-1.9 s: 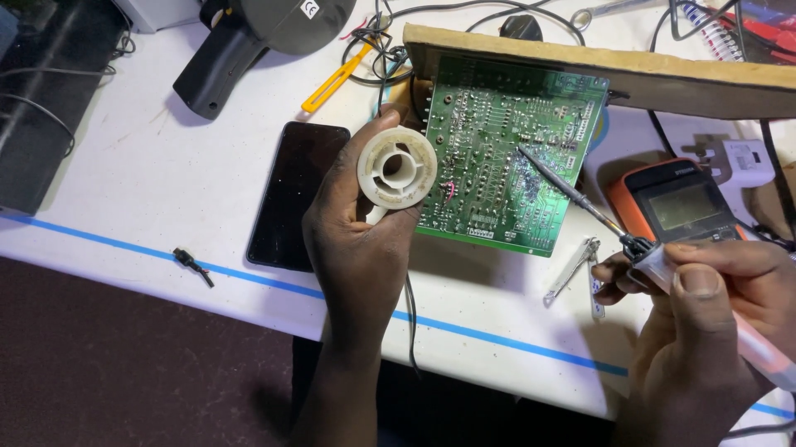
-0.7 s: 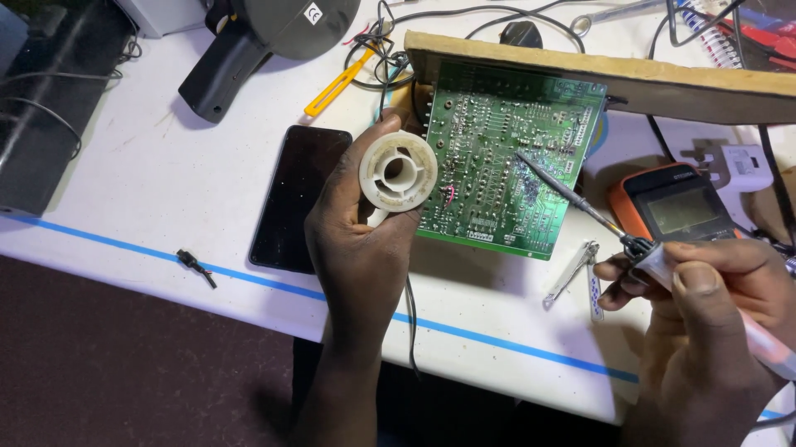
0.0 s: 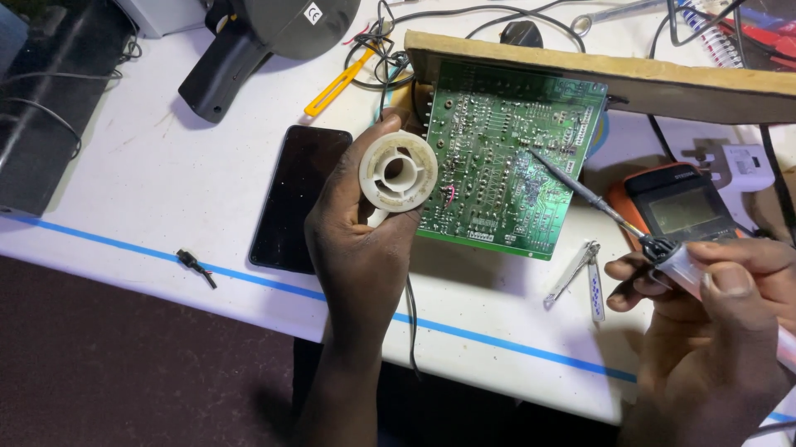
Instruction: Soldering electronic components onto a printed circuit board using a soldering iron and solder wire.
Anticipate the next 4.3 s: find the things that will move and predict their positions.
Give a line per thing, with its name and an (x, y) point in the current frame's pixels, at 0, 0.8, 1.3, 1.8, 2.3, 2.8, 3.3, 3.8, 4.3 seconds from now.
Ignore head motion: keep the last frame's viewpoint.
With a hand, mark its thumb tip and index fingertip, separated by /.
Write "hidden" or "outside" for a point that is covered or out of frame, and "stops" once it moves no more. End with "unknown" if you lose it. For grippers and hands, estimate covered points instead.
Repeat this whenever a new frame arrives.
soldering iron: (672, 261) (652, 258) (658, 261) (654, 259) (656, 259) (651, 257) (659, 260) (704, 265) (742, 281)
white solder wire spool: (398, 171) (398, 171) (397, 171) (398, 172) (397, 172) (397, 171) (395, 170) (385, 169) (368, 187)
left hand: (429, 187)/(395, 124) (422, 193)/(395, 125) (425, 190)/(394, 125) (429, 186)/(394, 125) (426, 185)/(394, 125) (427, 186)/(394, 125) (426, 187)/(394, 124) (421, 178)/(380, 124) (398, 209)/(354, 175)
right hand: (711, 275)/(697, 254) (691, 272)/(677, 254) (700, 277)/(684, 255) (697, 274)/(679, 256) (696, 273)/(681, 254) (693, 272)/(680, 254) (700, 274)/(687, 255) (753, 288)/(733, 262) outside/(774, 268)

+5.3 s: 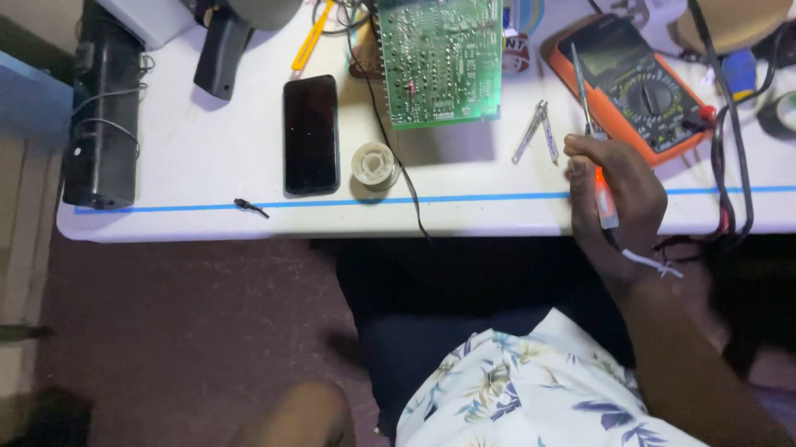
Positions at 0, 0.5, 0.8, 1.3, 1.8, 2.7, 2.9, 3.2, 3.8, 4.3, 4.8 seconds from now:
soldering iron: (596, 151) (593, 150) (599, 146) (593, 147) (588, 147) (604, 150) (603, 112) (617, 124) (613, 141) (589, 140) (591, 134)
white solder wire spool: (373, 165) (373, 165) (373, 165) (373, 165) (373, 165) (362, 161) (337, 89) (365, 104) (390, 145) (379, 143) (378, 144)
green circuit board with wooden panel: (442, 52) (442, 52) (442, 52) (442, 52) (442, 52) (442, 52) (442, 52) (447, 49) (484, 75) stops
left hand: (389, 414)/(440, 410) (459, 217)/(487, 227) (419, 160)/(431, 160) (422, 145)/(431, 137) (360, 171)/(359, 152) (362, 168)/(345, 142) (348, 104)/(328, 74) (376, 108)/(354, 88) (421, 157)/(375, 111) (406, 147)/(374, 106) (410, 150)/(387, 113)
right hand: (582, 157)/(571, 143) (577, 166)/(567, 155) (579, 168)/(569, 156) (579, 163)/(567, 151) (570, 165)/(558, 153) (603, 159)/(586, 151) (620, 128)/(604, 114) (629, 139)/(619, 117) (622, 157)/(625, 127) (591, 153)/(593, 121) (600, 143)/(592, 116)

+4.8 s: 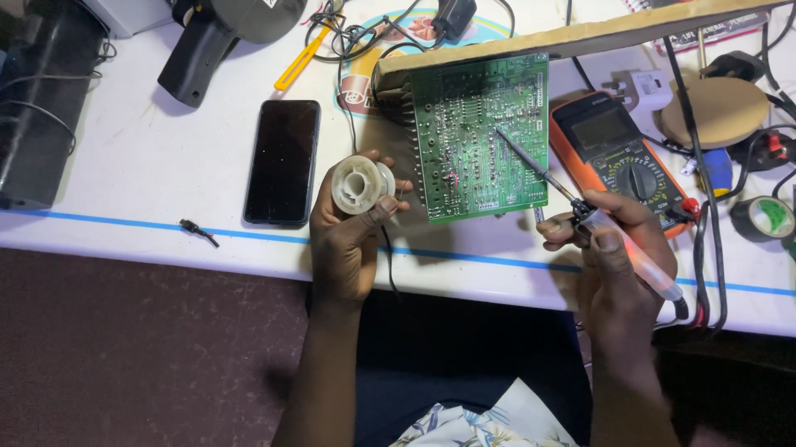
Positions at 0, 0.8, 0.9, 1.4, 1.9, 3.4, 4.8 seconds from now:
soldering iron: (592, 217) (602, 201) (601, 200) (587, 223) (588, 234) (565, 249) (542, 255)
right hand: (604, 231)/(593, 197) (633, 206)/(593, 180) (635, 207)/(592, 180) (594, 232)/(591, 202) (577, 244)/(582, 213) (552, 252)/(564, 221) (530, 272)/(525, 244)

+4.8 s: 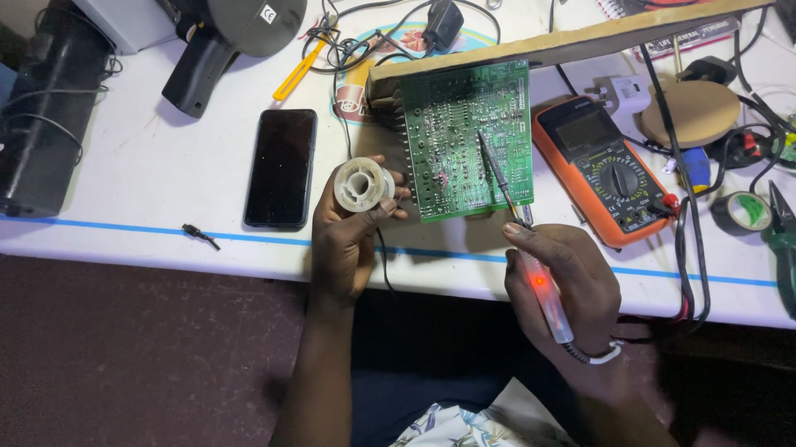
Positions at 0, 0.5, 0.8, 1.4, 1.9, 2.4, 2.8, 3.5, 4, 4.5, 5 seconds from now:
soldering iron: (526, 243) (524, 239) (547, 235) (576, 207) (584, 198) stops
right hand: (516, 261)/(510, 233) (512, 249)/(519, 234) (537, 242)/(545, 218) (588, 211)/(577, 188) (598, 205)/(584, 179) (599, 206)/(585, 181) (595, 202)/(581, 181) (600, 200)/(581, 180) stops

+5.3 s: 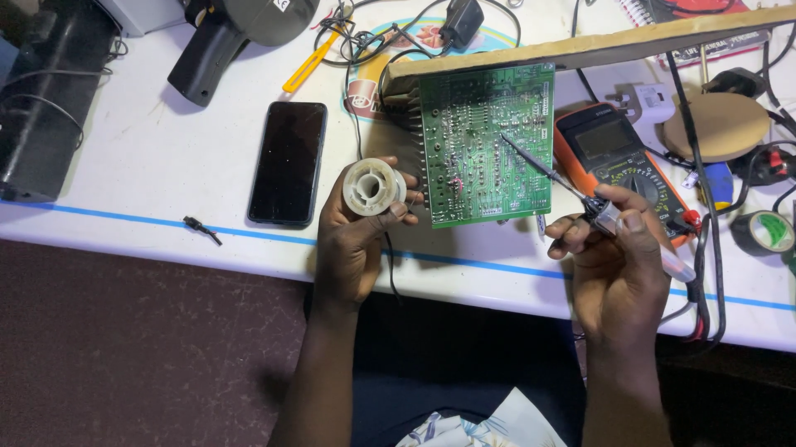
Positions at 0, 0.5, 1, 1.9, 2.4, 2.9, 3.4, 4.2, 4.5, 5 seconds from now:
soldering iron: (602, 214) (608, 215) (604, 216) (611, 219) (605, 218) (606, 220) (604, 222) (561, 258) (552, 256) (563, 254)
right hand: (628, 216)/(605, 194) (634, 221)/(609, 198) (629, 220)/(606, 198) (632, 224)/(615, 201) (628, 221)/(609, 202) (628, 224)/(607, 204) (623, 228)/(607, 206) (543, 261)/(549, 245) (535, 261)/(542, 248) (552, 263)/(557, 246)

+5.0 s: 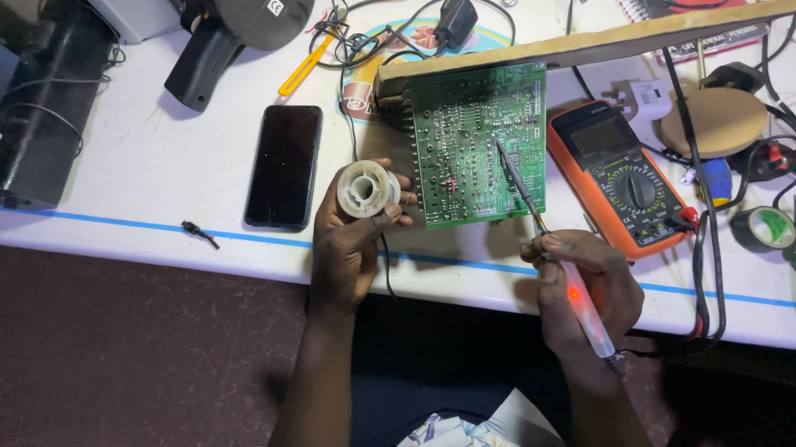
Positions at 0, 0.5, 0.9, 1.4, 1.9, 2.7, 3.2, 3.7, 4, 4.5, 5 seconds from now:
soldering iron: (555, 255) (563, 253) (568, 250) (601, 237) (603, 230) (598, 216) (604, 216) (614, 223) (620, 198) (555, 212) (549, 210)
white solder wire spool: (367, 189) (366, 189) (366, 189) (365, 188) (365, 186) (357, 161) (368, 169) (363, 180) (360, 184) (356, 183) (352, 178)
left hand: (398, 208)/(384, 163) (401, 210)/(387, 166) (399, 211)/(386, 166) (397, 208)/(383, 164) (407, 192)/(370, 133) (398, 170)/(375, 132) (407, 183)/(378, 145) (405, 194)/(376, 151) (403, 199)/(372, 160) (394, 196)/(368, 159) (388, 193)/(368, 154)
right hand: (543, 263)/(548, 246) (559, 260)/(563, 246) (569, 254)/(574, 235) (619, 247)/(603, 219) (626, 234)/(610, 204) (622, 230)/(611, 206) (628, 225)/(613, 209) (637, 238)/(626, 211) (640, 207)/(631, 190) (554, 222)/(562, 196) (553, 217)/(556, 195)

